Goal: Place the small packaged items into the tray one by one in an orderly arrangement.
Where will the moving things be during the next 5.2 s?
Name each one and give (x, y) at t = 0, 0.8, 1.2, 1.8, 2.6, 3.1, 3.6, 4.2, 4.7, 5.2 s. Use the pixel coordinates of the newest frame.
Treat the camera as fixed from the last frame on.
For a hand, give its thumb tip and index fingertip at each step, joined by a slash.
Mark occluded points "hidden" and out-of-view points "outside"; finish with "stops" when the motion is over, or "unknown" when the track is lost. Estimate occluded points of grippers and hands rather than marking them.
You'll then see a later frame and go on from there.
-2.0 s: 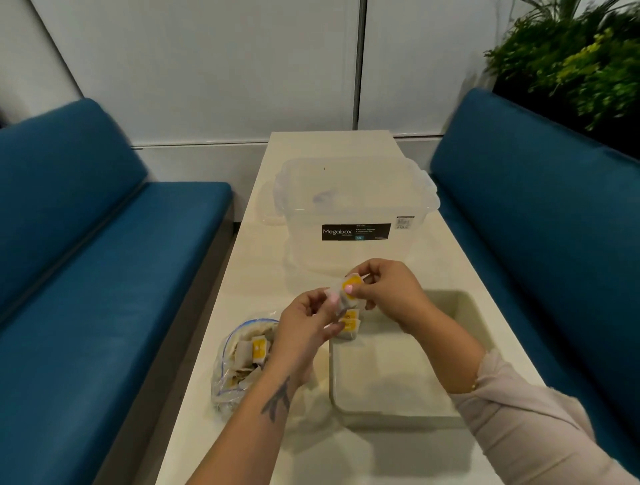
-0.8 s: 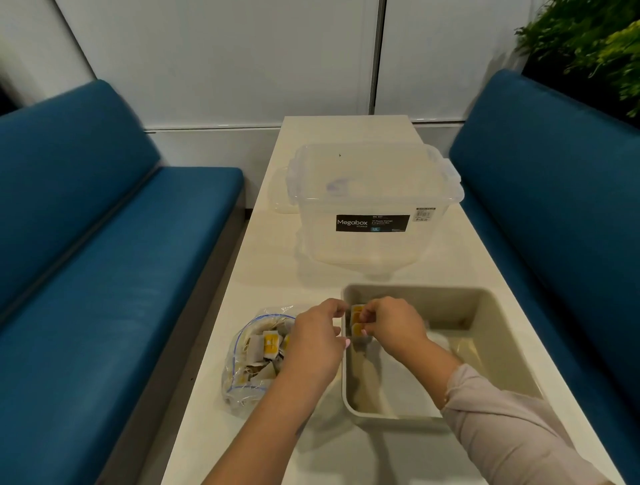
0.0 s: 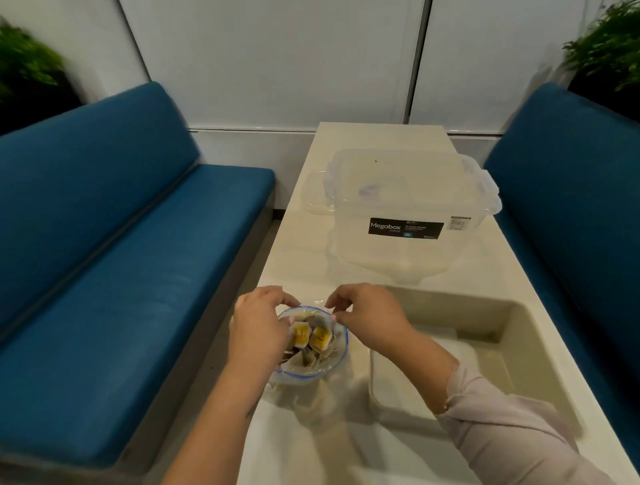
clear zip bag of tea bags: (308, 350) (299, 354) (305, 344) (305, 344) (305, 344) (305, 344) (305, 344) (295, 354) (302, 351) (313, 353)
yellow-tagged tea bag: (300, 334) (308, 322) (325, 292) (397, 295) (390, 342) stops
left hand: (289, 315)/(298, 304) (286, 316)/(292, 293) (314, 286)/(327, 276) (383, 315)/(380, 287) (368, 330)/(384, 302) (369, 328)/(382, 301) (299, 300)/(304, 280) (270, 332)/(280, 300) (274, 326)/(285, 301) (286, 312)/(295, 309)
right hand: (332, 312)/(324, 305) (319, 313)/(304, 312) (333, 292)/(322, 283) (401, 294)/(403, 289) (400, 332)/(391, 333) (391, 341)/(390, 331) (356, 308)/(358, 302) (322, 332)/(310, 328) (332, 331)/(321, 332) (320, 324)/(316, 318)

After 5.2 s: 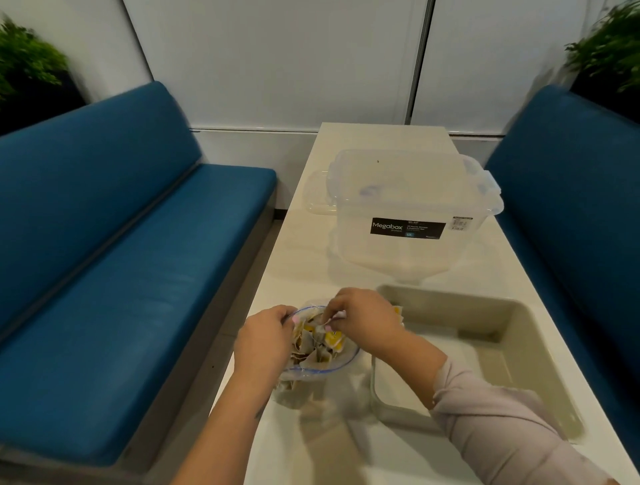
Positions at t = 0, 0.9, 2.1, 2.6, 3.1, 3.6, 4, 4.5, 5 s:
clear zip bag of tea bags: (317, 350) (332, 345) (332, 343) (320, 349) (309, 352) (319, 350) (329, 347) (333, 345) (336, 340)
yellow-tagged tea bag: (329, 331) (411, 328) (391, 352) hidden hidden hidden (394, 352) stops
yellow-tagged tea bag: hidden hidden hidden hidden hidden hidden (375, 305) (425, 314) (410, 318)
right hand: (323, 323)/(318, 317) (413, 337)/(407, 317) (399, 341)/(389, 336) (346, 322)/(327, 326) (335, 328)/(325, 320) (340, 323)/(319, 315) (376, 301)/(381, 300) (428, 308)/(432, 308) (418, 308)/(413, 308)

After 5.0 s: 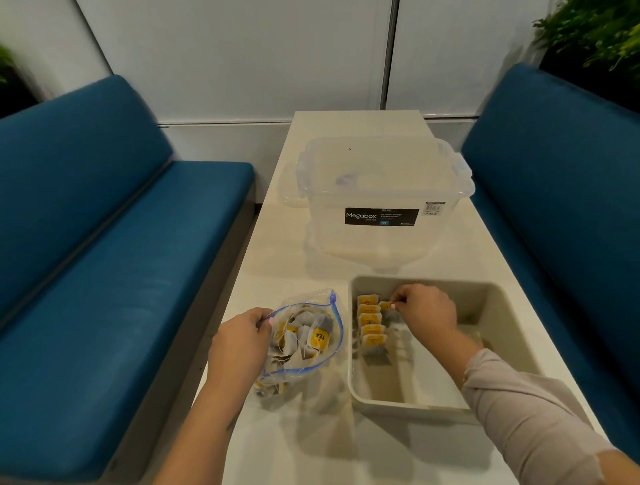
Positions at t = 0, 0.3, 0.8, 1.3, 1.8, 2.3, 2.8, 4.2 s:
clear zip bag of tea bags: (300, 343) (300, 342) (296, 344) (280, 350) (283, 349) (293, 346) stops
yellow-tagged tea bag: hidden hidden hidden hidden hidden (367, 283) (398, 309) (391, 312)
right hand: (395, 297)/(391, 298) (395, 295)/(397, 297) (385, 286)/(401, 286) (311, 321)/(299, 317) (321, 316)/(310, 320) (375, 281)/(378, 278) (403, 315)/(410, 312) (370, 293)/(374, 283)

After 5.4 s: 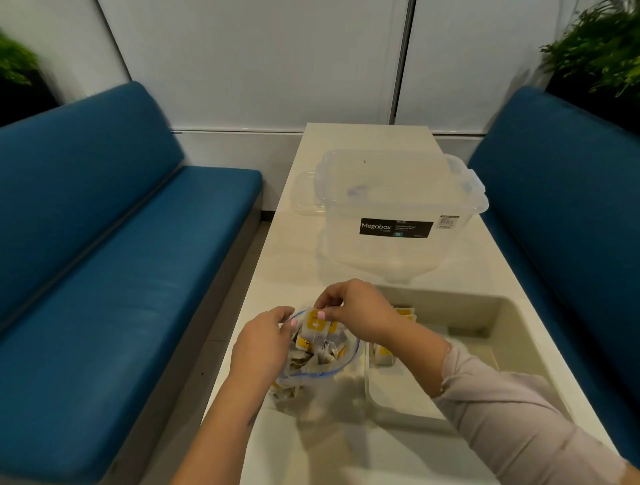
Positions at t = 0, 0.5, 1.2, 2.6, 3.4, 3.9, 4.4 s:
clear zip bag of tea bags: (316, 355) (348, 345) stops
yellow-tagged tea bag: (332, 328) (351, 299) (409, 297) (409, 326) stops
yellow-tagged tea bag: (314, 324) (331, 293) (343, 289) (388, 300) (420, 340) (409, 343) (408, 338)
left hand: (291, 312)/(291, 304) (346, 301)/(345, 293) (355, 291)/(357, 292) (389, 318)/(391, 294) (371, 331)/(383, 303) (367, 330)/(378, 303) (317, 307)/(319, 294)
right hand: (316, 311)/(313, 308) (334, 277)/(332, 274) (415, 291)/(412, 288) (397, 288)/(394, 285) (427, 333)/(422, 329) (411, 338)/(418, 335) (404, 314)/(413, 306)

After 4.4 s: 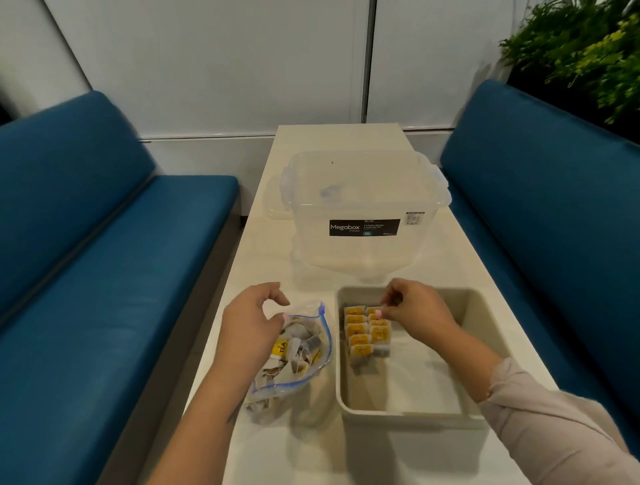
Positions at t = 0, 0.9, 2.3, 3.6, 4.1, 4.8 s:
clear zip bag of tea bags: (292, 357) (256, 372) (287, 357) (287, 357) (276, 367) (258, 371)
yellow-tagged tea bag: hidden hidden (361, 295) (382, 352) stops
left hand: (285, 314)/(285, 301) (254, 333)/(257, 312) (343, 308)/(336, 288) (287, 311)/(291, 289) (260, 333)/(261, 315) (260, 331)/(264, 314)
right hand: (374, 313)/(382, 305) (289, 360)/(279, 361) (375, 292)/(377, 292) (403, 342)/(399, 332) (312, 333)/(302, 334) (291, 356)/(294, 344)

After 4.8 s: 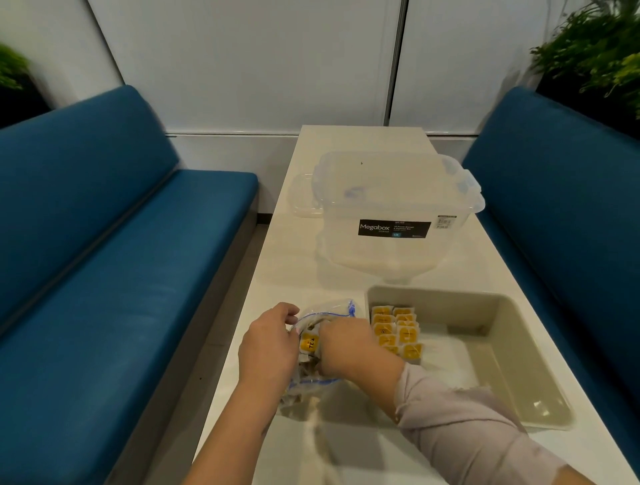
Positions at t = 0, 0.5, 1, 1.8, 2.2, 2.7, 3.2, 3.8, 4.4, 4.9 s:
yellow-tagged tea bag: hidden (332, 354) (329, 327) (299, 314) (297, 313) (287, 296) (311, 289) (367, 289) (391, 290) (389, 299)
yellow-tagged tea bag: (309, 343) (309, 343) (309, 343) (309, 343) (307, 346) (332, 318) (329, 291) (387, 296) (450, 304) (426, 320)
left hand: (293, 324)/(297, 308) (292, 322)/(296, 305) (310, 328)/(317, 296) (297, 319)/(301, 320) (295, 319)/(299, 320) (285, 295)/(291, 298) (312, 283)/(325, 293) (382, 306)/(376, 293) (386, 291)/(395, 291) (385, 301)/(392, 302)
right hand: (321, 350)/(323, 339) (338, 329)/(328, 328) (331, 315)/(322, 301) (326, 334)/(327, 333) (323, 337)/(322, 337) (348, 322)/(341, 319) (329, 300)/(341, 303) (394, 286)/(397, 286) (454, 301)/(457, 301) (441, 310)/(431, 312)

